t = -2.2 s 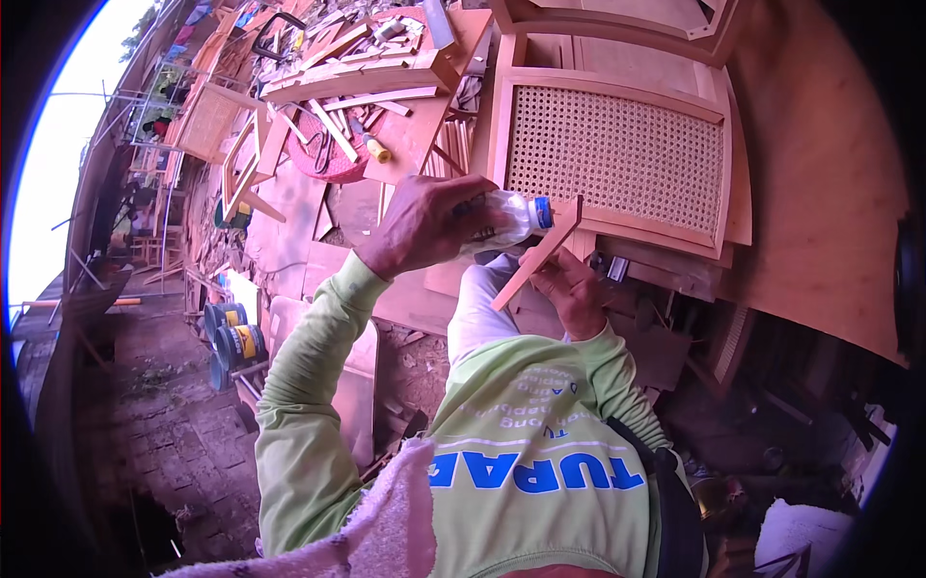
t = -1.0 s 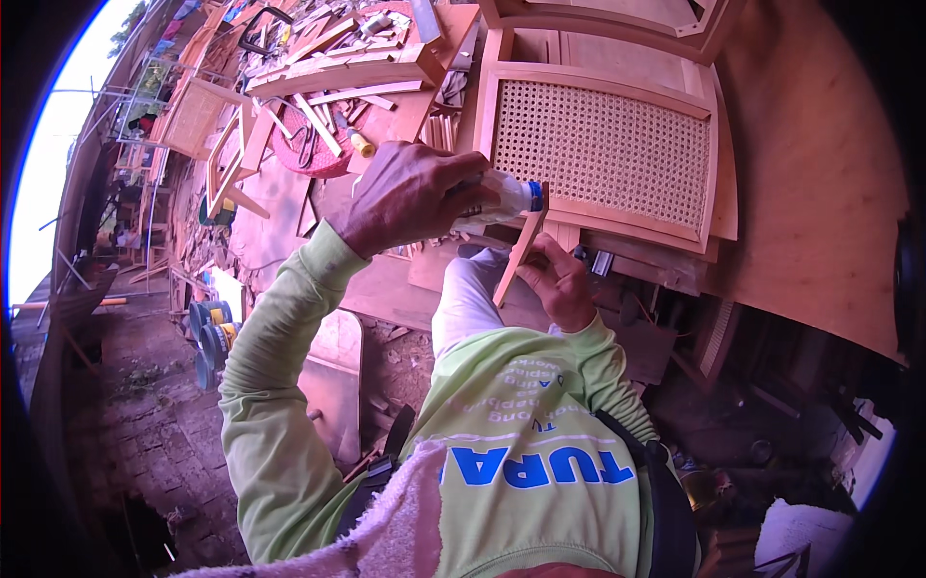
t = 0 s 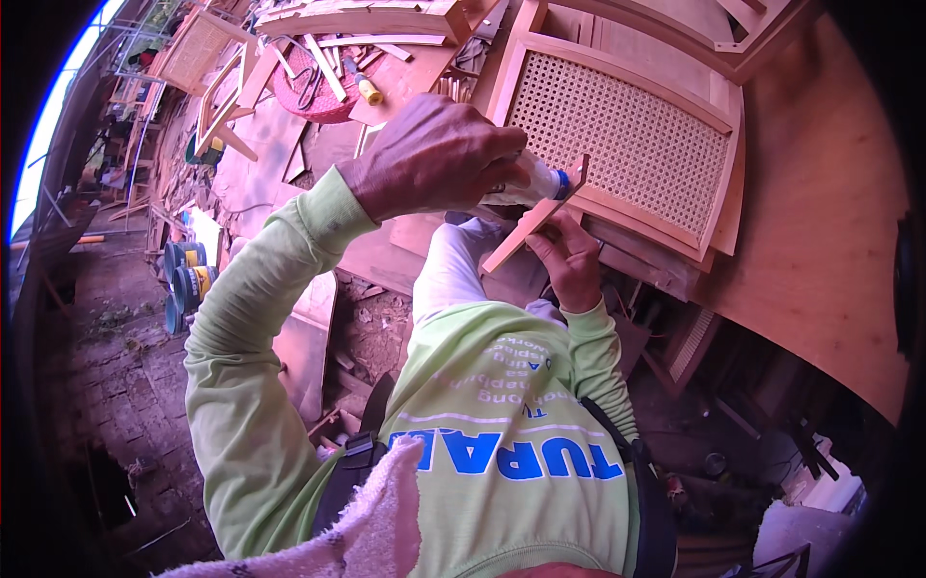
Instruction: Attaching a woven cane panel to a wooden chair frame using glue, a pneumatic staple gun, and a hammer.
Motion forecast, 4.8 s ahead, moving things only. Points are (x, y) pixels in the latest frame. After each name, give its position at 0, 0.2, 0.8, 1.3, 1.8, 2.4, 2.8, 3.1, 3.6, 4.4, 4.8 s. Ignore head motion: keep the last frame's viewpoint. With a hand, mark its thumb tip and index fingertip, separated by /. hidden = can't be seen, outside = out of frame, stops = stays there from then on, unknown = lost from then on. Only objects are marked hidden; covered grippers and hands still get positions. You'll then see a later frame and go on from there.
clear plastic glue bottle with blue cap: (495, 176) (494, 180) (488, 194) (482, 200) (474, 208) (459, 215) (446, 215) (453, 216) (456, 179) (507, 147) (499, 171)
thin wooden trim strip with mitered ends: (537, 217) (538, 217) (550, 207) (558, 204) (565, 199) (586, 191) (605, 190) (603, 189) (613, 192) (589, 209) (590, 200)
left hand: (511, 175)/(493, 160) (514, 177)/(494, 162) (503, 195)/(484, 180) (486, 204)/(481, 191) (486, 215)/(470, 198) (477, 220)/(460, 207) (466, 224)/(452, 210) (476, 222)/(456, 209) (486, 184)/(460, 169) (527, 153)/(511, 132) (524, 178)/(503, 160)
right hand: (530, 236)/(529, 217) (529, 235)/(529, 217) (540, 225)/(542, 210) (548, 221)/(547, 201) (556, 216)/(553, 197) (576, 210)/(573, 189) (600, 205)/(599, 182) (599, 203)/(599, 182) (619, 201)/(619, 185) (591, 219)/(589, 197) (584, 217)/(583, 196)

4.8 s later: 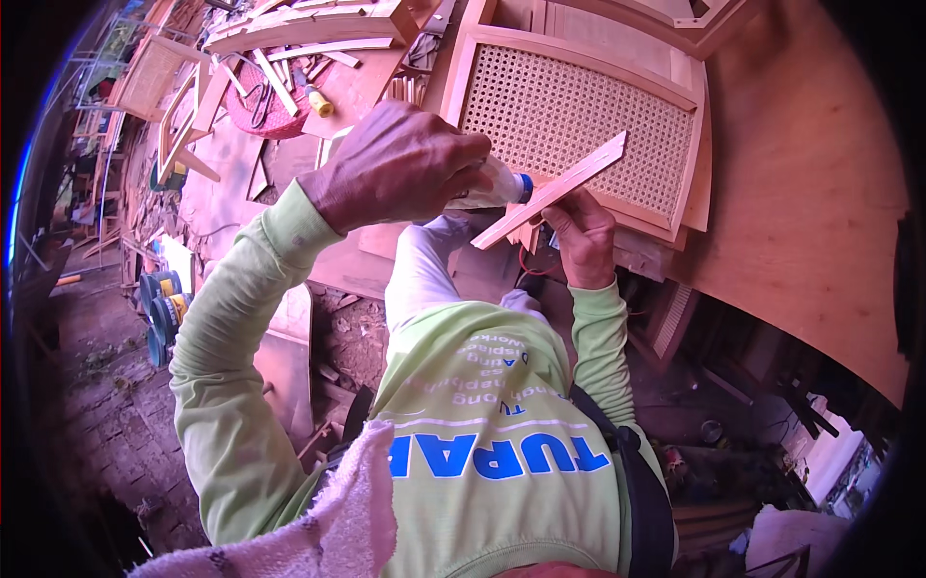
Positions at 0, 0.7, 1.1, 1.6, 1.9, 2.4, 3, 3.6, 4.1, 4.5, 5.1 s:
clear plastic glue bottle with blue cap: (451, 176) (444, 174) (412, 159) (431, 186) (447, 186) (428, 196) (428, 175) (492, 132) (466, 135) (470, 148) (444, 156)
thin wooden trim strip with mitered ends: (551, 192) (542, 192) (561, 193) (570, 175) (550, 170) (555, 175) (542, 180) (533, 180) (543, 174) stops
left hand: (478, 180)/(454, 164) (469, 179)/(444, 159) (432, 154)/(427, 132) (449, 182)/(433, 172) (465, 191)/(447, 177) (448, 201)/(426, 190) (459, 179)/(428, 164) (516, 144)/(498, 118) (497, 149)/(476, 126) (498, 158)/(480, 139) (477, 170)/(453, 147)
right hand: (546, 211)/(544, 189) (538, 208)/(536, 188) (573, 198)/(564, 174) (570, 190)/(569, 166) (540, 194)/(539, 175) (547, 195)/(543, 176) (540, 197)/(535, 176) (527, 200)/(525, 181) (536, 192)/(533, 174) (531, 198)/(533, 177) (539, 189)/(538, 169)

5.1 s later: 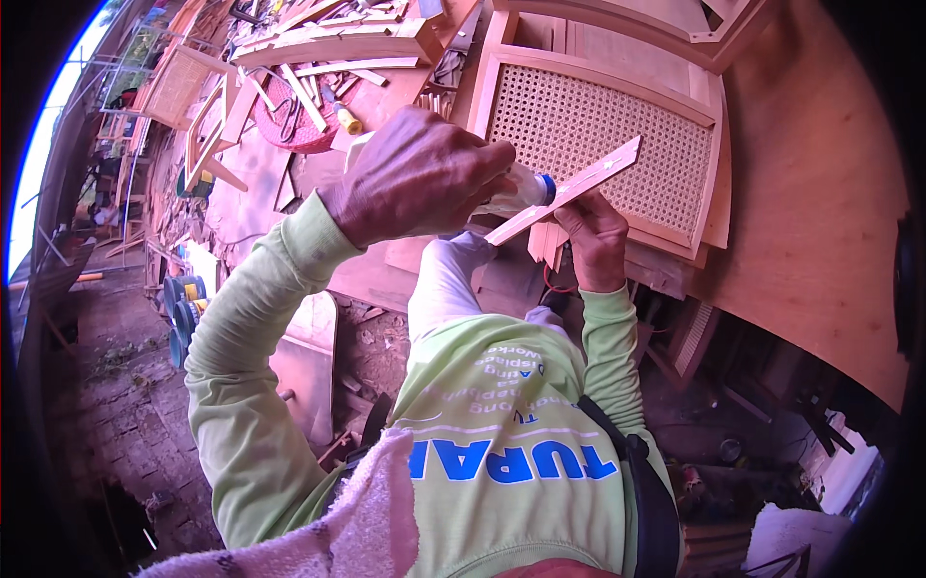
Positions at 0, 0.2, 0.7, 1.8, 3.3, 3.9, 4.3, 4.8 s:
clear plastic glue bottle with blue cap: (470, 179) (475, 178) (460, 184) (413, 189) (373, 108) stops
thin wooden trim strip with mitered ends: (564, 192) (553, 194) (564, 193) (584, 200) (708, 202) (704, 193) stops
left hand: (501, 192)/(479, 170) (503, 193)/(487, 169) (484, 195)/(465, 176) (420, 179)/(411, 165) (631, 111)/(639, 93) (622, 98)/(639, 88) stops
right hand: (561, 210)/(560, 190) (542, 215)/(546, 195) (559, 209)/(556, 189) (599, 208)/(599, 180) (711, 202)/(728, 171) (707, 192)/(721, 164) stops

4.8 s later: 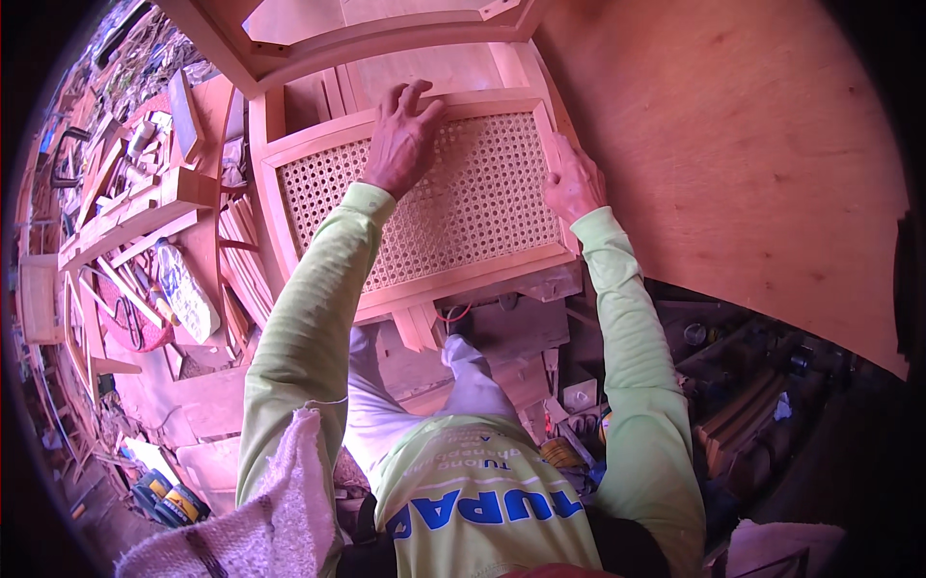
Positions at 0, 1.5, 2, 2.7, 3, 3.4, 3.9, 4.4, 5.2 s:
thin wooden trim strip with mitered ends: (557, 179) (553, 172) (557, 174) (554, 167) (552, 171) (542, 175) (534, 183) (543, 178) (526, 166)
left hand: (430, 124)/(441, 106) (492, 273)/(507, 249) (492, 270)/(508, 247) (491, 273)/(512, 248) (502, 255)/(518, 231) (535, 107)/(502, 88) (528, 114)/(496, 95) (537, 111)/(512, 97) (513, 249)/(506, 237)
right hand: (558, 173)/(559, 134) (555, 167)/(558, 129) (551, 174)/(558, 135) (545, 174)/(554, 135) (546, 182)/(556, 144) (539, 180)/(547, 141) (538, 189)/(553, 149) (541, 189)/(545, 186) (520, 183)/(542, 179)

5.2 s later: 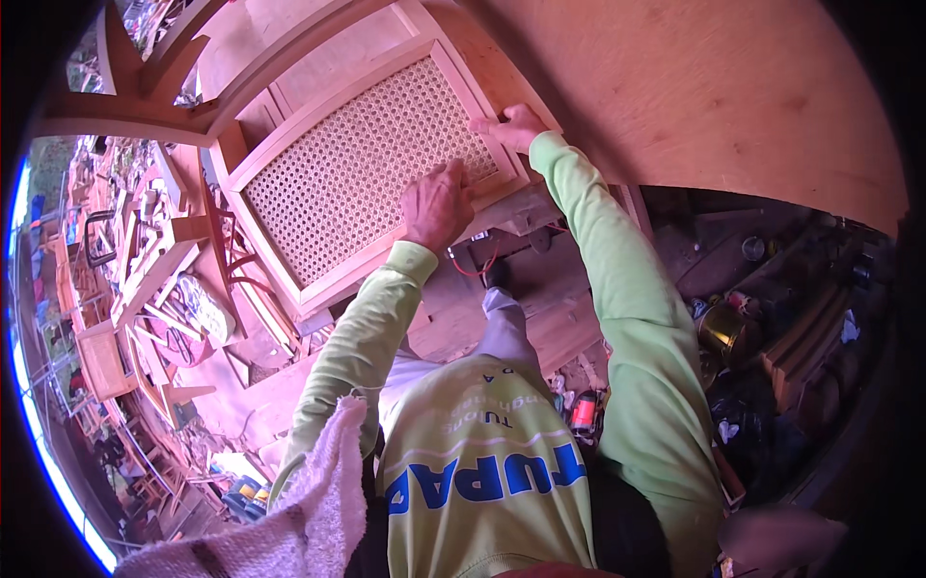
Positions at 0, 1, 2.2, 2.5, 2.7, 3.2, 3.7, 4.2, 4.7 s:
left hand: (471, 194)/(458, 184) (478, 120)/(467, 131) (494, 136)/(450, 115) (486, 134)/(443, 114) (496, 131)/(455, 109) (494, 133)/(464, 125) (376, 77)/(354, 75) (389, 84)/(372, 88) (409, 74)/(396, 75)
right hand: (464, 128)/(503, 116) (481, 194)/(486, 203) (460, 179)/(476, 180) (458, 171)/(477, 176) (463, 169)/(488, 169) (505, 106)/(522, 100) (449, 96)/(469, 92) (456, 100)/(467, 100) (453, 88)/(464, 88)

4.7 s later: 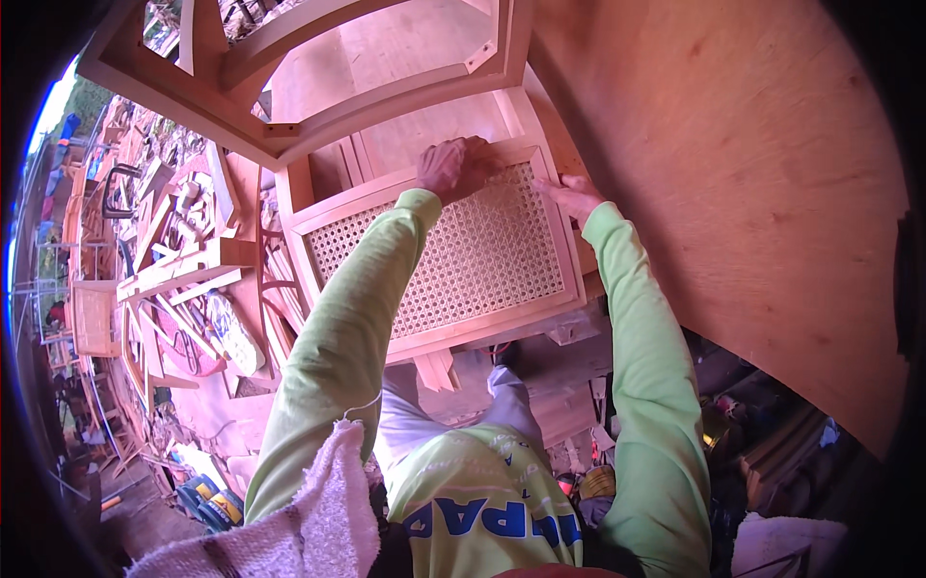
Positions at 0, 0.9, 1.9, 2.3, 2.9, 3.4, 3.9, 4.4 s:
thin wooden trim strip with mitered ends: (557, 220) (557, 226) (557, 223) (562, 223) (561, 227) (543, 214) (547, 212) (572, 192)
left hand: (499, 165)/(483, 160) (504, 172)/(487, 145) (507, 170)/(486, 145) (509, 169)/(490, 144) (508, 169)/(490, 145) (491, 157)/(472, 136) (513, 350)/(513, 313) (511, 333)/(506, 307)
right hand: (532, 187)/(538, 185) (529, 189)/(554, 181) (534, 187)/(558, 178) (541, 184)/(565, 175) (536, 186)/(566, 179) (510, 175)/(523, 165) (521, 173)/(521, 170) (549, 154)/(550, 156)

